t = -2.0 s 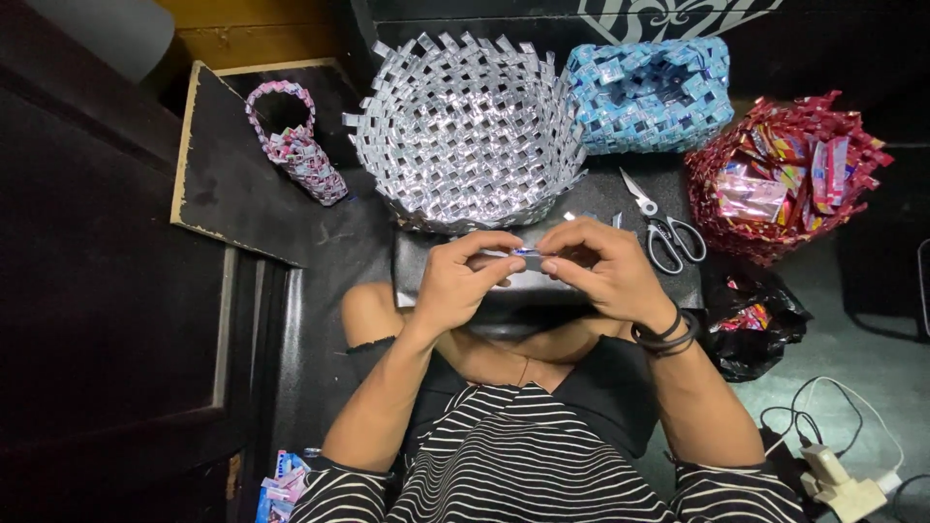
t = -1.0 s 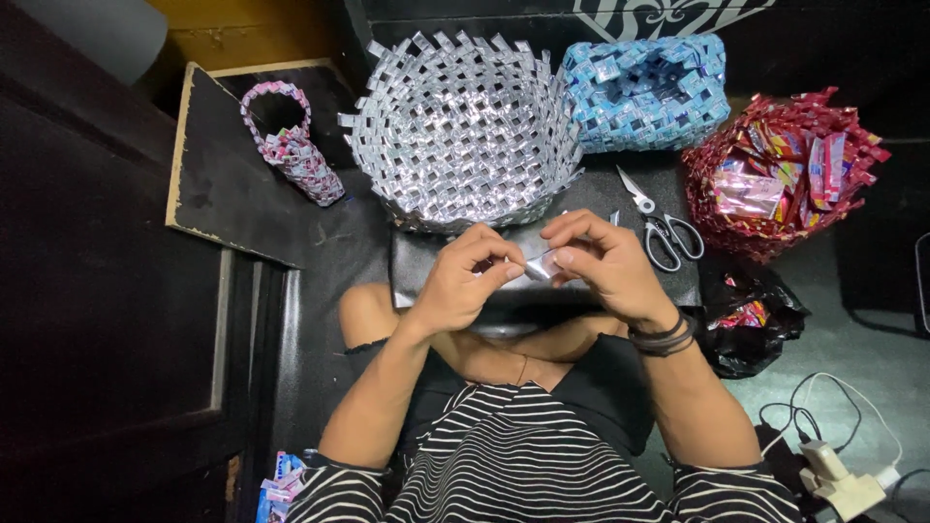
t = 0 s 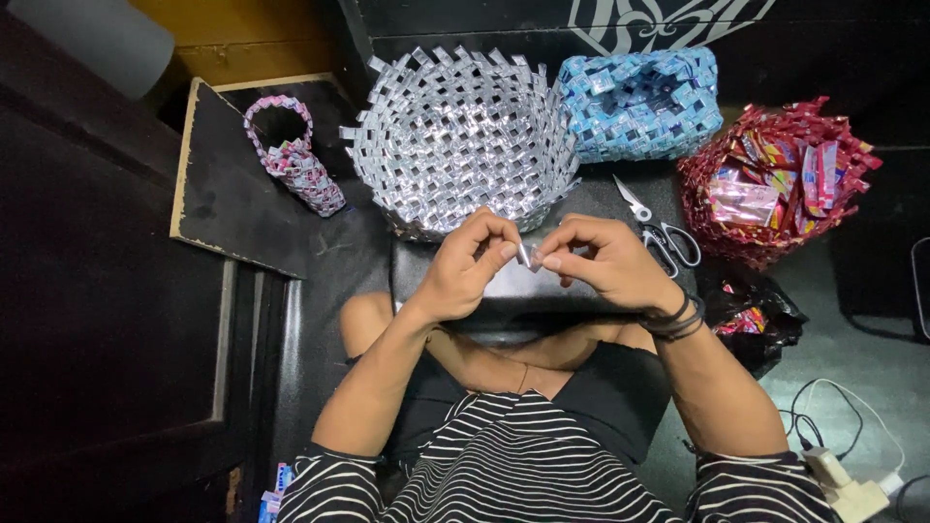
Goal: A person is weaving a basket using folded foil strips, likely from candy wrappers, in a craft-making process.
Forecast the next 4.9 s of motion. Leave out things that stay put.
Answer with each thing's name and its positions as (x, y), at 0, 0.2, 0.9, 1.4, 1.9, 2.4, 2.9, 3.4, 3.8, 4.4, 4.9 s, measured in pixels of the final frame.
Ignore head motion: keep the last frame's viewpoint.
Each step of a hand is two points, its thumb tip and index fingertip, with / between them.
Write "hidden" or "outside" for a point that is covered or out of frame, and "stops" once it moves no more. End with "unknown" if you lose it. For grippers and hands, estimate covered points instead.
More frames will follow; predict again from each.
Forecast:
silver foil wrapper strip: (527, 257) (529, 265) (529, 255) (529, 248) (531, 240) (533, 233) stops
left hand: (511, 242)/(517, 245) (510, 251)/(517, 258) (521, 259)/(520, 242) (521, 260)/(522, 238) (519, 247)/(517, 235) (516, 243)/(516, 232) (511, 241)/(518, 230) (520, 239)/(521, 215) (523, 234)/(526, 222) (523, 228)/(527, 220) (525, 232)/(524, 229)
right hand: (549, 263)/(543, 256) (548, 261)/(545, 268) (560, 258)/(559, 250) (551, 257)/(548, 251) (551, 246)/(548, 241) (551, 240)/(550, 228) (548, 246)/(545, 223) (553, 233)/(550, 221) (555, 233)/(554, 219) (552, 233)/(549, 220) (542, 235)/(543, 233)

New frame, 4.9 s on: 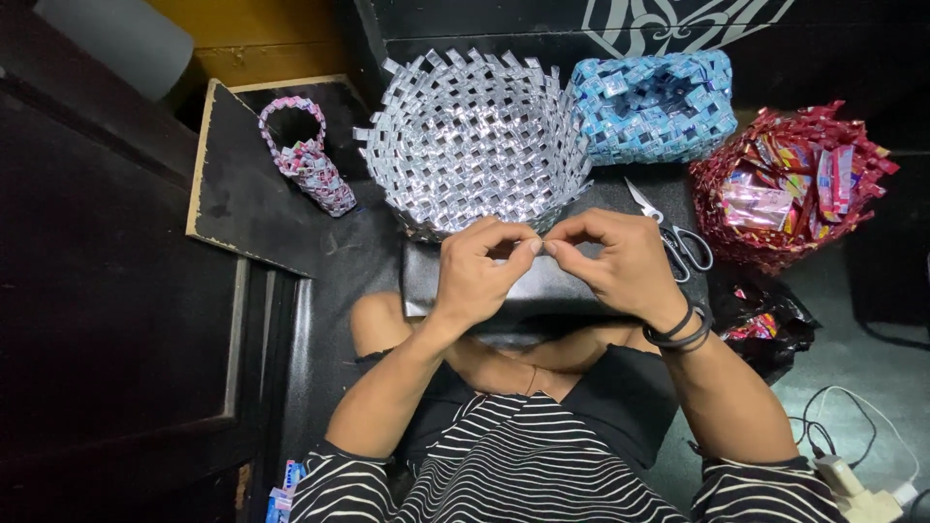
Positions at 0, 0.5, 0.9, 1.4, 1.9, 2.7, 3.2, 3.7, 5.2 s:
silver foil wrapper strip: (541, 240) (549, 230) (548, 229) (544, 233) (545, 242) (534, 244) (530, 226) (528, 224) (547, 230)
left hand: (535, 241)/(534, 238) (533, 233)/(533, 230) (530, 231)/(531, 228) (540, 240)/(539, 237) (528, 241)/(529, 239) (510, 236)/(514, 233) (508, 227)/(512, 222) (520, 230)/(517, 216) (538, 208)/(532, 212)
right hand: (551, 244)/(552, 242) (568, 236)/(568, 236) (569, 231)/(569, 231) (554, 241)/(553, 236) (555, 246)/(569, 246) (560, 240)/(564, 243) (536, 233)/(541, 207) (539, 228)/(538, 223) (552, 246)/(556, 252)

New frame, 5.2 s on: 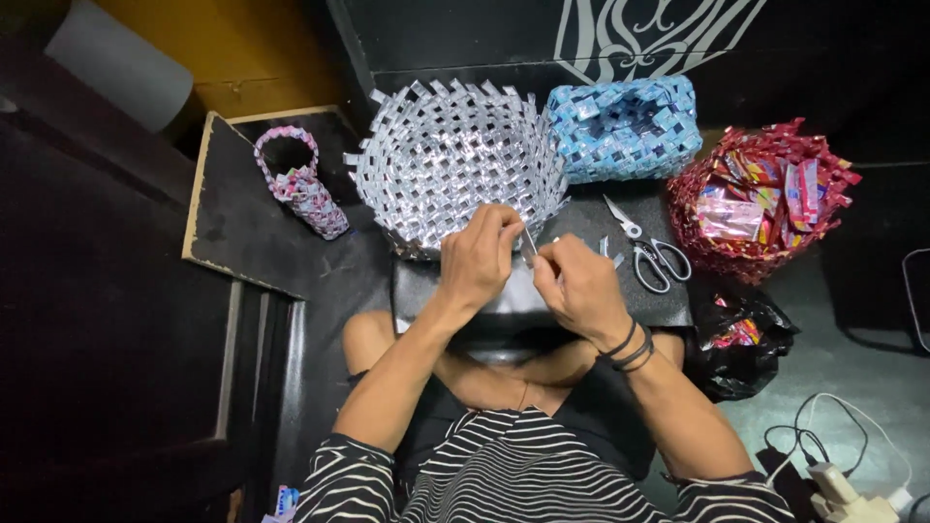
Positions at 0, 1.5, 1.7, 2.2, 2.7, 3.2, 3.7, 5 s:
silver foil wrapper strip: (530, 243) (528, 237) (528, 235) (539, 278) (549, 281) (534, 244) (532, 237) (541, 241)
left hand: (520, 223)/(516, 226) (522, 238)/(518, 238) (517, 235)/(515, 228) (522, 249)/(531, 244) (532, 257)/(535, 260) (524, 245)/(520, 245) (531, 248)/(524, 245) (540, 253)/(532, 248)
right hand: (535, 258)/(540, 264) (534, 241)/(542, 237) (536, 242)/(538, 240) (535, 261)/(537, 276) (540, 262)/(545, 273) (551, 247)/(551, 243) (542, 248)/(542, 241) (550, 249)/(547, 260)

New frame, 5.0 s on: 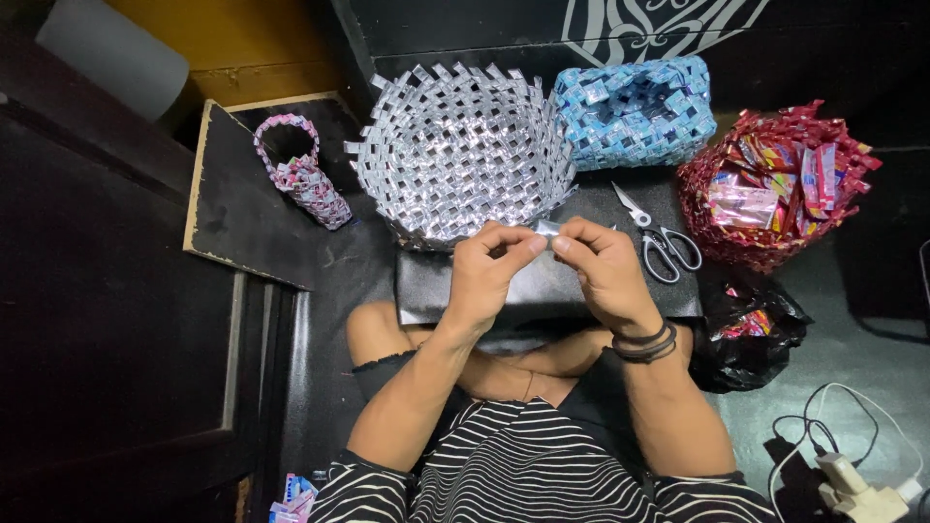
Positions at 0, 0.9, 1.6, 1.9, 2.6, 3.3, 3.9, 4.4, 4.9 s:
right hand: (555, 240)/(552, 251) (555, 259)/(562, 266) (552, 244)/(553, 240) (549, 246)/(551, 239) (553, 242)/(554, 242) (547, 243)/(551, 240) (560, 239)/(554, 236) (559, 245)/(555, 239) (541, 262)/(544, 248)

